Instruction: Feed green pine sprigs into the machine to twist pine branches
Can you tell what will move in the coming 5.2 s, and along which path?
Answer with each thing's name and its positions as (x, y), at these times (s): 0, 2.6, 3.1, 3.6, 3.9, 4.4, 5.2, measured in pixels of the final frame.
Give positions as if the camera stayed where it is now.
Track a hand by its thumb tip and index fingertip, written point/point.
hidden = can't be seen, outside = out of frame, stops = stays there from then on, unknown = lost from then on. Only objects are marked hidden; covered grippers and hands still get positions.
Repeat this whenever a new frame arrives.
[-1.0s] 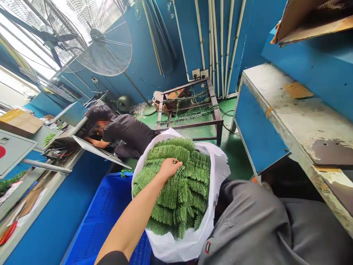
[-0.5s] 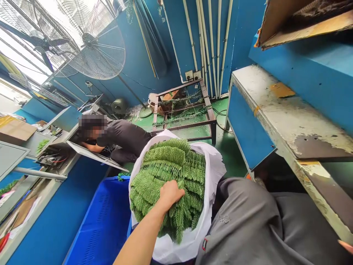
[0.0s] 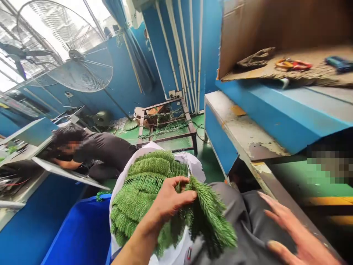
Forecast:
bunch of green pine sprigs: (207, 213) hidden hidden (267, 214) (272, 210) (289, 218) (295, 231)
right hand: (269, 237)/(267, 199) outside unknown

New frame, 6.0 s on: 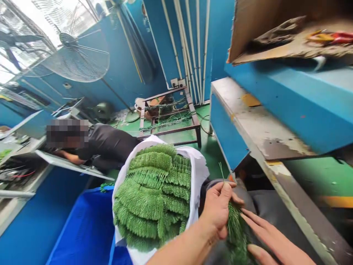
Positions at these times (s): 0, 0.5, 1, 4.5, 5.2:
bunch of green pine sprigs: hidden hidden (188, 174) hidden (273, 220)
left hand: (229, 182)/(236, 185) (165, 180)/(161, 179) (176, 197)/(175, 202) unknown

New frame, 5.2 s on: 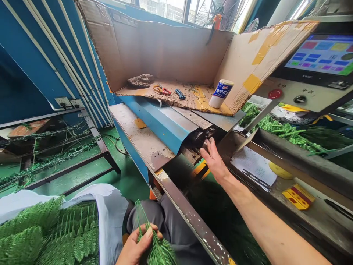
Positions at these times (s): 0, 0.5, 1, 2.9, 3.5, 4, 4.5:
bunch of green pine sprigs: (160, 251) (156, 252) (173, 262) hidden hidden hidden hidden
left hand: (153, 231)/(155, 230) (151, 230)/(152, 230) (160, 204)/(163, 198) outside outside outside (126, 229)/(141, 219)
right hand: (202, 151)/(212, 139) (207, 150)/(211, 140) (173, 236)/(167, 203) unknown

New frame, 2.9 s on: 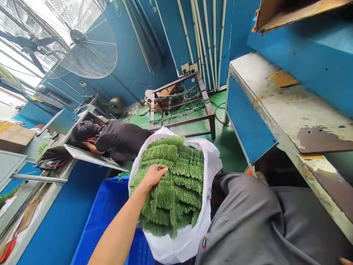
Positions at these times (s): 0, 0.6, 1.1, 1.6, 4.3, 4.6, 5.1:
bunch of green pine sprigs: hidden (175, 211) (247, 221) (316, 245) hidden (252, 191) (271, 215)
left hand: (171, 170)/(169, 172) (179, 187)/(176, 186) (224, 176)/(212, 178) (287, 177)/(300, 179) unknown

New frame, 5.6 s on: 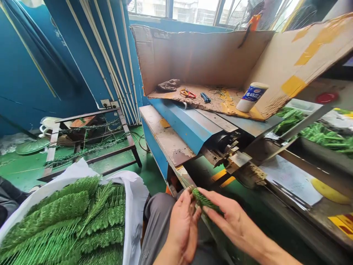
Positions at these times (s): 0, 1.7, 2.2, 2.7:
bunch of green pine sprigs: hidden outside outside (161, 254)
left hand: (182, 192)/(190, 188) outside outside outside/(139, 225)

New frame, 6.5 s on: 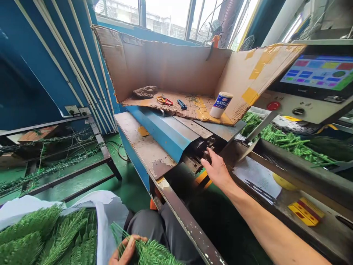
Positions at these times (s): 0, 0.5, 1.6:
right hand: (203, 158)/(206, 147) (195, 174)/(205, 158) (221, 166)/(217, 154)

